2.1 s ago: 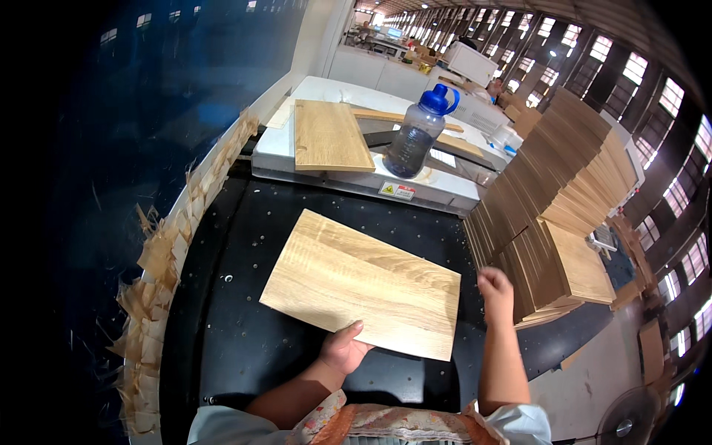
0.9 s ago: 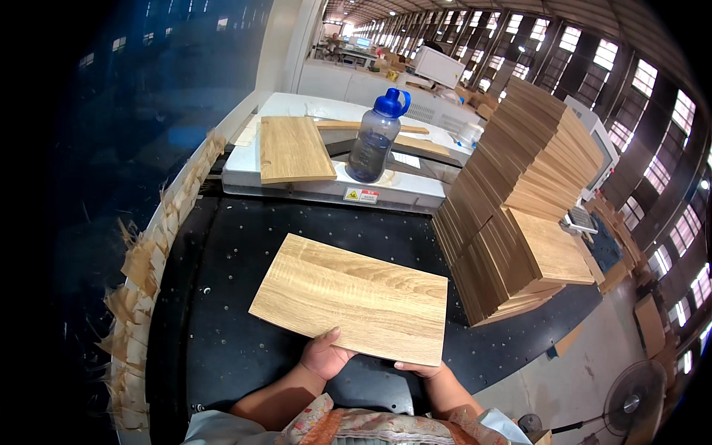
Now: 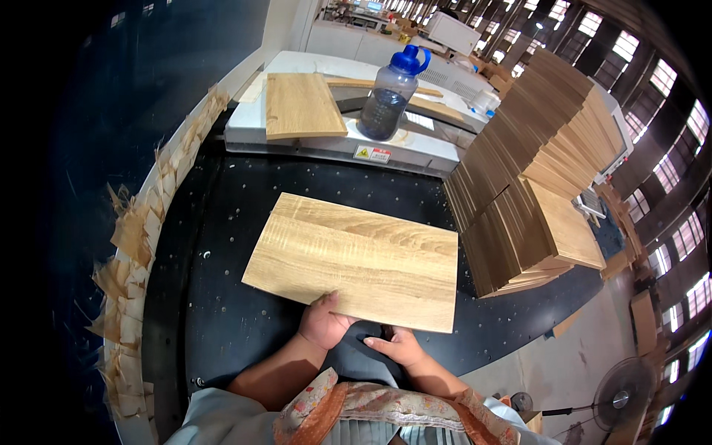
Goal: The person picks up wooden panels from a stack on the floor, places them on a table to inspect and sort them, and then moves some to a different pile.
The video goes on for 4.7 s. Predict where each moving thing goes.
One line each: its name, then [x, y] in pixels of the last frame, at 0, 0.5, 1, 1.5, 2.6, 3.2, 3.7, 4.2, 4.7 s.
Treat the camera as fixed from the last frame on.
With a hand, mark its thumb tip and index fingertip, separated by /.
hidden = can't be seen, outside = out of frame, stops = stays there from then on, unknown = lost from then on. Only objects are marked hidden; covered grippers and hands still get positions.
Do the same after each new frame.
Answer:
light oak wooden panel: [356, 261] [347, 260] [348, 243] [346, 242] [297, 210] [293, 205] [290, 201] stops
light oak wooden panel: hidden [226, 176] [226, 176] [380, 186] [423, 323] [408, 309] [413, 306] [411, 308] [405, 307]
left hand: [336, 294]/[350, 272] [331, 292]/[350, 270] [313, 285]/[329, 265] [307, 281]/[321, 260] [284, 228]/[282, 224] unknown
right hand: [368, 341]/[370, 309] [372, 308]/[377, 290] [390, 242]/[396, 225] [404, 248]/[411, 232] [448, 361]/[458, 345] [451, 364]/[460, 347] [445, 364]/[461, 344] [430, 362]/[440, 341] [432, 362]/[441, 341]

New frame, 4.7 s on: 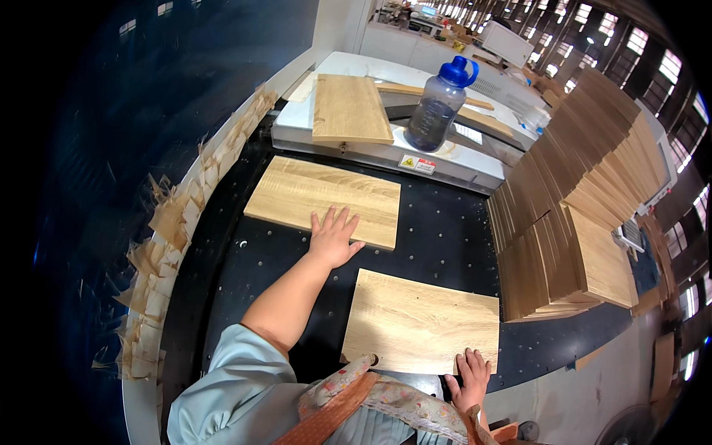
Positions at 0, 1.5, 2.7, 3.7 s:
light oak wooden panel: [326, 200] hidden [238, 165] hidden
light oak wooden panel: [423, 323] [430, 324] [419, 337] [387, 318]
right hand: [445, 378]/[459, 359] [443, 378]/[457, 359] [457, 368]/[475, 354] [579, 281]/[589, 273]

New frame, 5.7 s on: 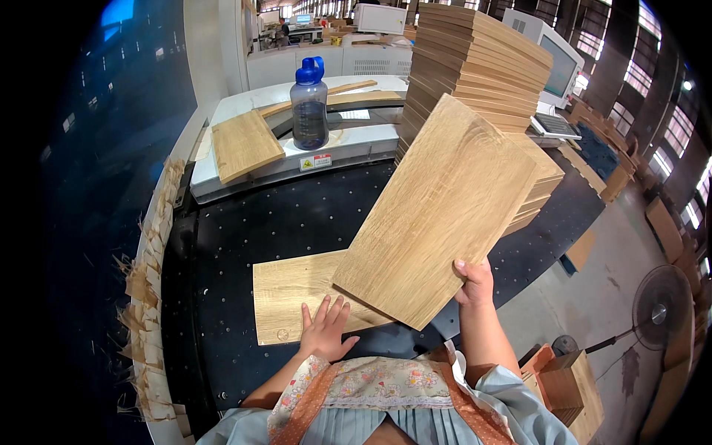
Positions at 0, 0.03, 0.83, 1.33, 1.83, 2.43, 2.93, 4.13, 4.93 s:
light oak wooden panel: [436, 211] [434, 211] [419, 216] [402, 213] [357, 235] [357, 235] [364, 229] [394, 173] [297, 254]
left hand: [356, 340]/[345, 307] [356, 340]/[345, 307] [347, 333]/[327, 295] [314, 308]/[304, 282] [281, 301]/[290, 276] [259, 289]/[295, 274] [268, 289]/[301, 276] [283, 299]/[295, 273] [323, 300]/[323, 284]
right hand: [459, 260]/[460, 232] [457, 262]/[458, 232] [442, 268]/[442, 241] [426, 266]/[424, 237] [405, 229]/[390, 222] [412, 230]/[396, 223] [417, 233]/[402, 221] [406, 246]/[414, 212] [337, 310]/[314, 287]

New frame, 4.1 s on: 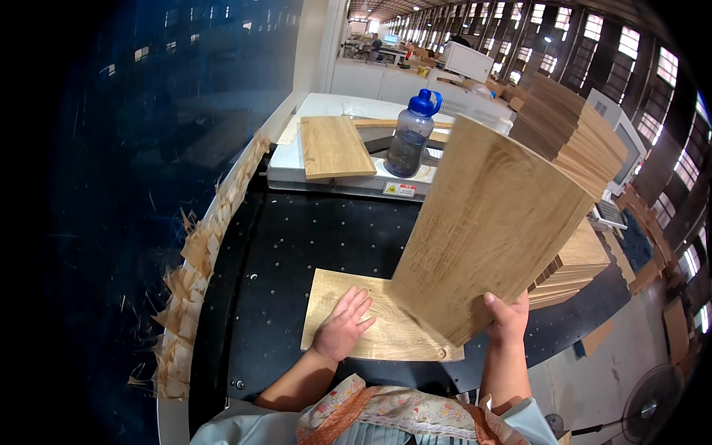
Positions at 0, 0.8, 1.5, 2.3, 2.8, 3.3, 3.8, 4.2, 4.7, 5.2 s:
light oak wooden panel: [487, 228] [377, 274] [384, 275] [396, 267] [400, 272] [400, 274] [386, 278] [360, 269] [359, 273] [378, 280]
left hand: [348, 313]/[359, 289] [385, 324]/[388, 309] [376, 326]/[385, 298] [373, 308]/[388, 296] [350, 303]/[364, 280] [349, 307]/[362, 284] [351, 323]/[361, 285] [365, 293]/[371, 274] [359, 314]/[369, 294] [346, 317]/[366, 300]
right hand: [486, 297]/[497, 268] [402, 338]/[391, 312] [461, 343]/[453, 318] [467, 337]/[456, 314] [494, 315]/[453, 303] [491, 300]/[471, 291] [466, 310]/[471, 273] [459, 298]/[455, 281] [426, 334]/[425, 310] [448, 335]/[438, 314]

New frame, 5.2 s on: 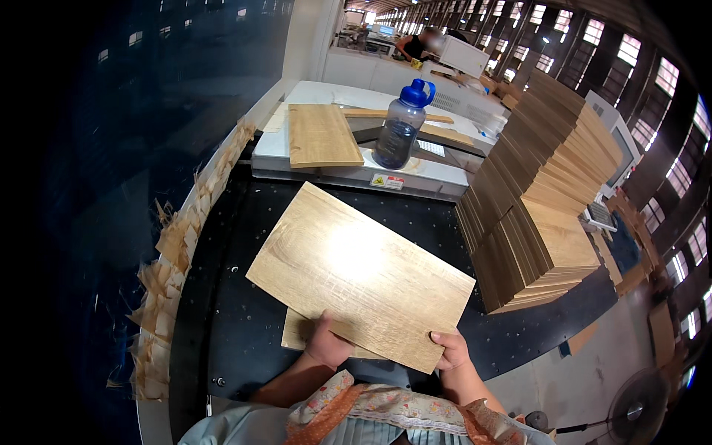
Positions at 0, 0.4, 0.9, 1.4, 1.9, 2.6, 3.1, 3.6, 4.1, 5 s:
light oak wooden panel: hidden [253, 201] [253, 201] [376, 213] [373, 218] [380, 218] [387, 319] stops
light oak wooden panel: [362, 276] [363, 277] [364, 275] [353, 270] [340, 272] [337, 263] [336, 235] [319, 215] [317, 219] [287, 203]
left hand: [327, 314]/[349, 297] [343, 324]/[355, 302] [334, 319]/[349, 299] [299, 308]/[313, 286] [282, 307]/[291, 282] [295, 300]/[299, 271] [306, 246]/[309, 235] [304, 218]/[305, 218] [355, 241]/[351, 217] [331, 235]/[331, 215]
right hand: [433, 335]/[423, 312] [438, 336]/[428, 312] [447, 316]/[433, 302] [416, 248]/[422, 232] [409, 243]/[414, 235] [412, 268]/[416, 260] [444, 361]/[449, 356] [486, 349]/[492, 344] [486, 352]/[491, 347] [487, 354]/[490, 351]

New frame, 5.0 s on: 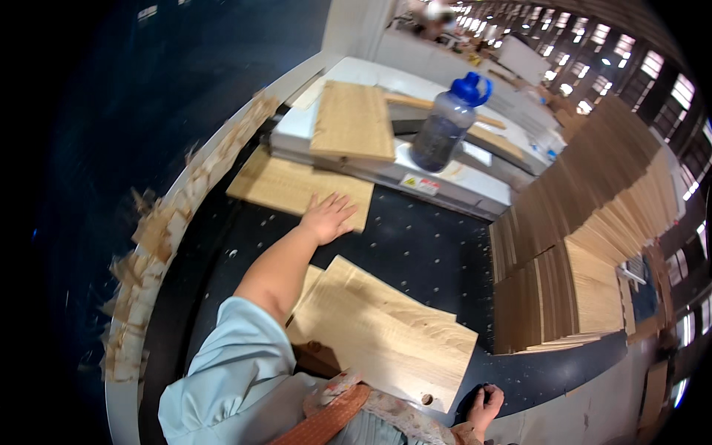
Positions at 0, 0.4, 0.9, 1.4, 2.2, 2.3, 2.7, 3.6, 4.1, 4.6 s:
light oak wooden panel: [384, 332] [384, 332] [384, 332] [384, 332] [382, 331] [373, 329] [376, 333] [442, 390] [416, 360] [411, 358]
light oak wooden panel: [309, 280] [309, 280] [309, 280] [309, 280] [300, 273] [350, 359] [349, 365] [399, 319] [424, 335] [416, 339]
left hand: [350, 230]/[354, 208] [337, 224]/[333, 197] unknown
right hand: [482, 393]/[486, 391] [484, 390]/[487, 386] [477, 395]/[483, 389] [473, 387]/[477, 386] [422, 399]/[448, 378] [414, 401]/[437, 379] [423, 405]/[441, 385] [485, 430]/[494, 418] [476, 406]/[491, 383] [466, 403]/[478, 379]

